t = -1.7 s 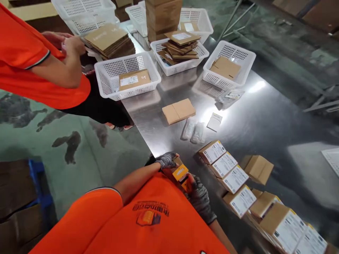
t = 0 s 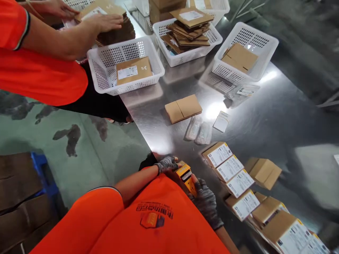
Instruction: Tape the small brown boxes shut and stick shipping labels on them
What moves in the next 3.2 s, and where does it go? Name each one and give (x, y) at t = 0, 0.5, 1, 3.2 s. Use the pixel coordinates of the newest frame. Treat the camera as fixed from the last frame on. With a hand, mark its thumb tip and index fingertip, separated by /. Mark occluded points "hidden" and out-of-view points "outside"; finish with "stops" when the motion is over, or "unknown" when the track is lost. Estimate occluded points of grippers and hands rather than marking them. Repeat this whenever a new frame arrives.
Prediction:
small brown cardboard box: (174, 171) (177, 173) (181, 178) (175, 169)
yellow and black tape dispenser: (186, 178) (187, 182) (202, 205) (189, 190)
left hand: (185, 164)/(180, 165) (182, 181)/(188, 164) (172, 179)/(181, 165) (164, 168)/(178, 157)
right hand: (189, 188)/(188, 176) (186, 190)/(187, 177) (202, 215)/(197, 197) (183, 197)/(187, 184)

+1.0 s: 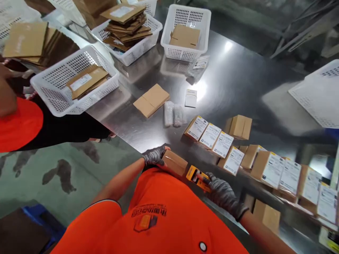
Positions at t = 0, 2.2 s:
small brown cardboard box: (174, 164) (167, 158)
yellow and black tape dispenser: (199, 178) (182, 170)
left hand: (165, 168)/(170, 152) (157, 161)/(167, 146)
right hand: (203, 187)/(195, 174) (182, 179)/(182, 166)

